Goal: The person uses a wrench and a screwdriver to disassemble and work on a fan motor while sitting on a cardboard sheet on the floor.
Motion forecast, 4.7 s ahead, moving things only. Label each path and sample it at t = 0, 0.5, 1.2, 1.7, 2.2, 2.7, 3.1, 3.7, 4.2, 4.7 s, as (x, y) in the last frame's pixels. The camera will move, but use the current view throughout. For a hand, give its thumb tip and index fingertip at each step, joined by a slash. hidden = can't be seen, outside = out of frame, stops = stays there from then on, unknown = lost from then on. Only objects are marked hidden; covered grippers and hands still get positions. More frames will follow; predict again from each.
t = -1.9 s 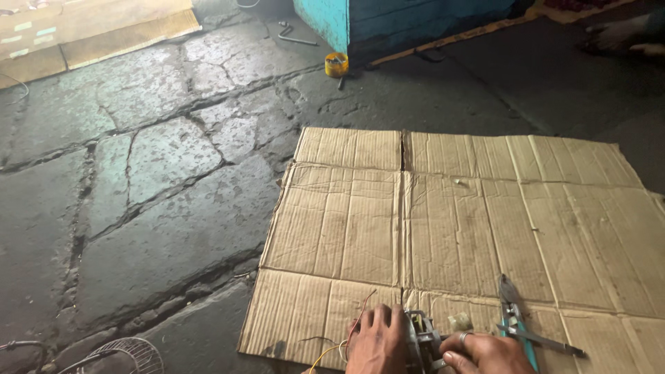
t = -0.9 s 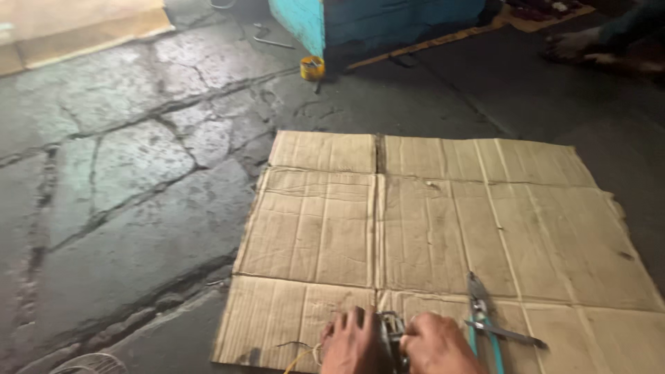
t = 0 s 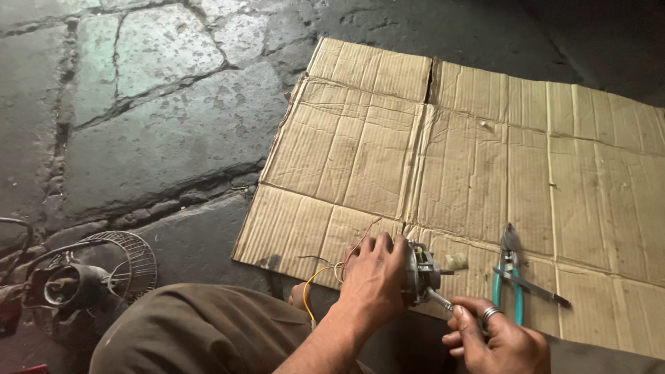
small steel open-ended wrench: (449, 305) (441, 290) (435, 303) (431, 311) (434, 323) (437, 359) (422, 320) (427, 321) (422, 324) (420, 326)
left hand: (404, 295)/(399, 246) (402, 291)/(400, 242) (407, 283)/(399, 246) (406, 297)/(401, 244) (405, 303)/(399, 246) (406, 310)/(399, 246) (413, 305)/(396, 250) (417, 314)/(394, 257) (415, 321)/(391, 264) (405, 316)/(396, 258)
right hand: (459, 306)/(456, 301) (447, 287)/(444, 279) (428, 258)/(430, 266) (441, 342)/(441, 312) (446, 349)/(448, 327) (450, 347)/(443, 327) (443, 331)/(428, 269) (446, 318)/(437, 278) (429, 319)/(429, 288) (433, 338)/(435, 305)

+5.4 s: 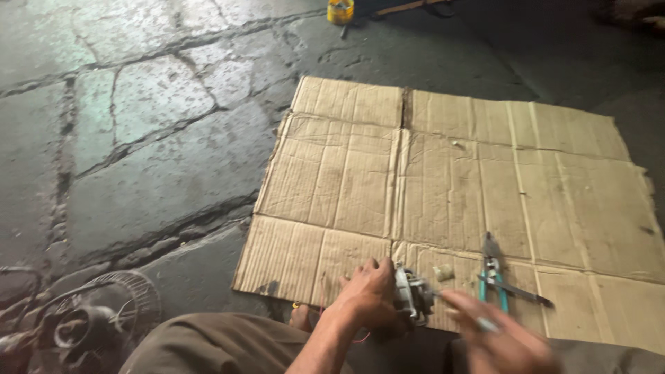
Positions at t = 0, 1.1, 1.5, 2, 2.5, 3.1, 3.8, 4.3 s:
small steel open-ended wrench: hidden (421, 314) (421, 332) (415, 338) (421, 325) (420, 328) (423, 334) (427, 335)
left hand: (401, 332)/(388, 272) (404, 328)/(389, 276) (399, 334)/(386, 280) (404, 340)/(390, 281) (404, 340)/(386, 281) (410, 340)/(392, 283) (407, 343)/(392, 281) (405, 345)/(393, 281)
right hand: (434, 312)/(431, 299) (428, 329)/(432, 311) (422, 333)/(431, 317) (420, 351)/(429, 345) (419, 333)/(422, 333) (424, 335)/(430, 328) (424, 347)/(430, 339) (429, 347)/(441, 343)

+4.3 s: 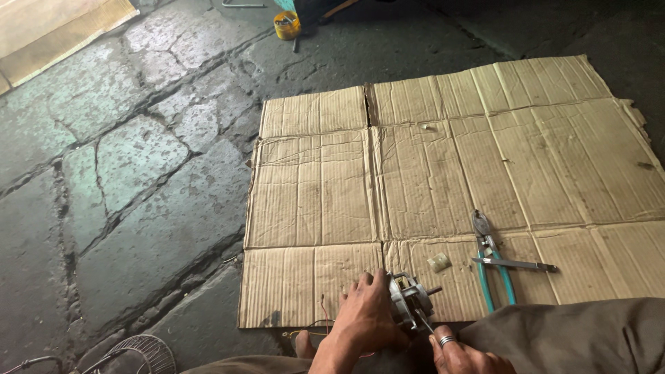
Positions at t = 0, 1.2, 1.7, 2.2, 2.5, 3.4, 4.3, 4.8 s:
grey metal fan motor with wires: (407, 300) (395, 264) (392, 282) (396, 291) stops
small steel open-ended wrench: (430, 329) (437, 280) (443, 285) (435, 300) (430, 303) stops
left hand: (405, 347)/(383, 283) (395, 309)/(375, 246) (397, 329)/(374, 264) (395, 334)/(377, 265) (391, 336)/(376, 269) (393, 334)/(380, 276) (394, 333)/(379, 281) (393, 332)/(379, 283)
right hand: (435, 340)/(445, 335) (451, 294)/(446, 307) (450, 293)/(439, 303) (441, 306)/(435, 315) (436, 308)/(429, 318) (434, 304)/(427, 315) stops

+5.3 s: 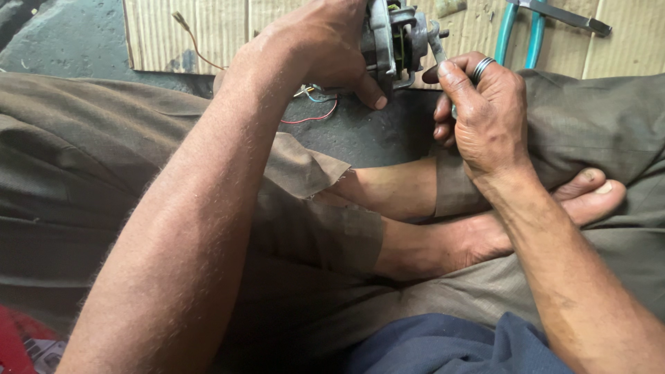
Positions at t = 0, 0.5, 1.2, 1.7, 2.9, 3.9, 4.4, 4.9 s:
small steel open-ended wrench: (441, 59) (439, 61) (437, 66) (436, 71) stops
left hand: (378, 108)/(363, 32) (377, 110)/(363, 37) (373, 110)/(359, 41) (379, 114)/(359, 20) (378, 114)/(365, 15) (378, 113)/(366, 14) (378, 111)/(366, 5) (378, 110)/(366, 1)
right hand: (444, 63)/(432, 83) (442, 67)/(434, 83) (435, 73)/(431, 88) (435, 81)/(430, 90) (434, 78)/(430, 91) (433, 80)/(429, 91) (430, 81)/(428, 91) (424, 82)/(423, 91)

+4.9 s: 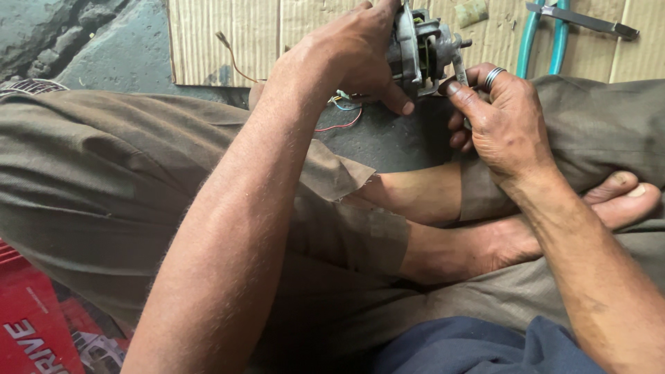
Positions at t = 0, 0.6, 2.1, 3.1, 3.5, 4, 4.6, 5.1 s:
small steel open-ended wrench: (461, 76) (460, 82) (459, 88) (454, 84) (458, 86) (457, 87) (457, 96) (463, 104)
left hand: (402, 113)/(392, 8) (401, 120)/(384, 28) (402, 122)/(389, 22) (404, 118)/(391, 18) (403, 118)/(388, 21) (404, 120)/(389, 12) (404, 120)/(385, 24) (401, 129)/(386, 29)
right hand: (450, 85)/(448, 93) (449, 95)/(448, 101) (444, 98)/(440, 102) (439, 95)/(436, 101) (442, 96)/(440, 102) (447, 94)/(451, 99) (452, 104)/(457, 99) (462, 105)/(472, 94)

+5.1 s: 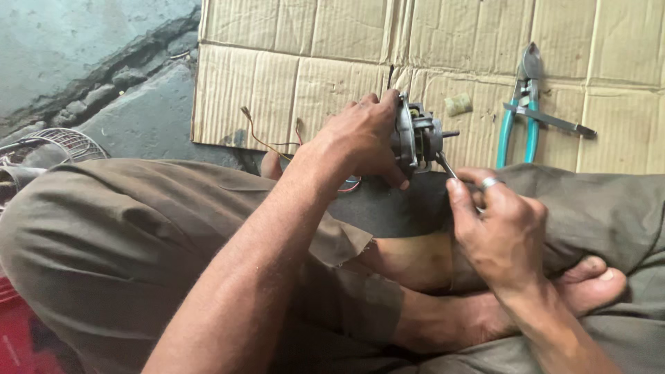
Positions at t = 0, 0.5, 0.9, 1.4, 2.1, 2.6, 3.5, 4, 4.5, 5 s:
small steel open-ended wrench: (453, 178) (444, 181) (442, 181) (433, 180) (429, 146) (426, 193) hidden hidden (430, 150) (435, 153)
left hand: (399, 191)/(390, 108) (399, 194)/(389, 111) (399, 192)/(389, 107) (398, 192)/(388, 109) (396, 188)/(387, 107) (397, 189)/(391, 108) (401, 188)/(388, 114) (409, 186)/(391, 116) stops
right hand: (452, 179)/(461, 170) (441, 183)/(449, 177) (437, 183)/(446, 177) (425, 178)/(431, 174) (433, 129)/(445, 137) (417, 194)/(422, 176) (411, 94)/(418, 157) (401, 110)/(407, 139) (455, 117)/(432, 143) (456, 119)/(434, 143)

